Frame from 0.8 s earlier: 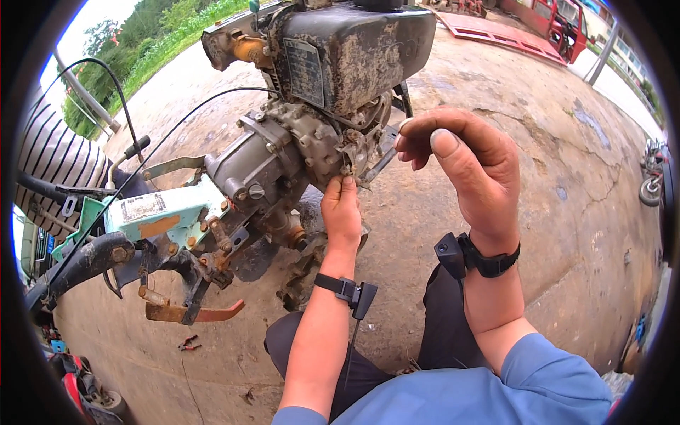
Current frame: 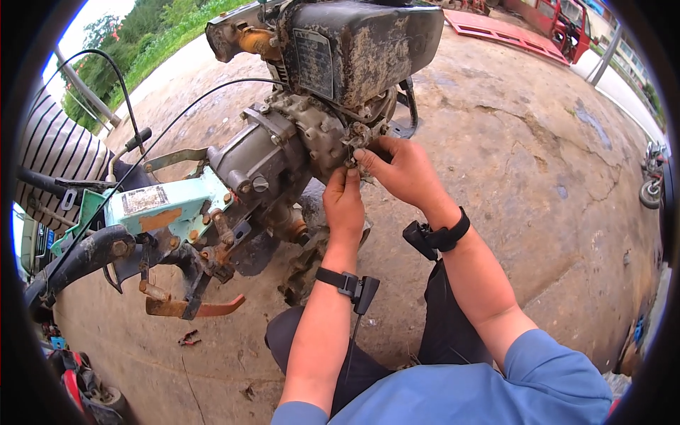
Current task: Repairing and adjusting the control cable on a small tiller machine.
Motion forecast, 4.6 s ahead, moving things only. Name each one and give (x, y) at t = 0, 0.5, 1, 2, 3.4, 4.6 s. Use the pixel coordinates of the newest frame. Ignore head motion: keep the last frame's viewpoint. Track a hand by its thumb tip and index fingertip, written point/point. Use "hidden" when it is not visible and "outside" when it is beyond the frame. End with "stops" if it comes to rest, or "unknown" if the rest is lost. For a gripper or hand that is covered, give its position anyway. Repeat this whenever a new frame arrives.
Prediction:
black throttle control cable: (191, 104) (181, 141) (165, 158) (164, 152) (153, 174) (164, 102)
left hand: (353, 169)/(359, 174) (363, 173)/(364, 170) (358, 169)/(359, 164) (357, 168)/(359, 167) (359, 169)/(362, 165) (370, 144)/(372, 145)
right hand: (360, 155)/(373, 155) (367, 164)/(369, 164) (379, 158)/(378, 148) stops

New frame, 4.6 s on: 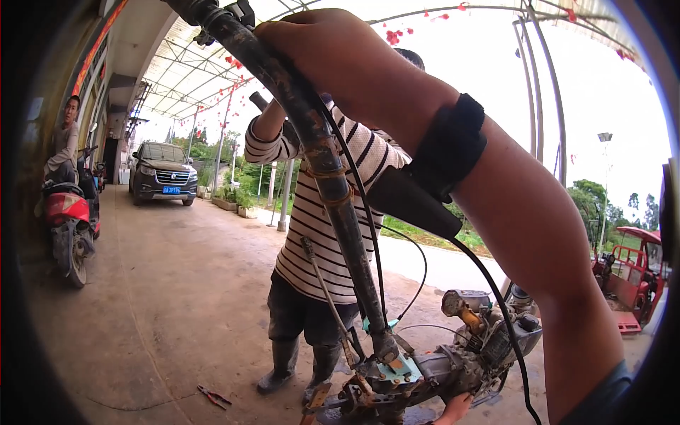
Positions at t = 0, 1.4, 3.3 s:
black throttle control cable: (381, 292) (399, 281) (404, 317)
small black throttle lever: (243, 14) (270, 3) hidden
right hand: (260, 79)/(258, 54) outside (499, 224)/(492, 226)

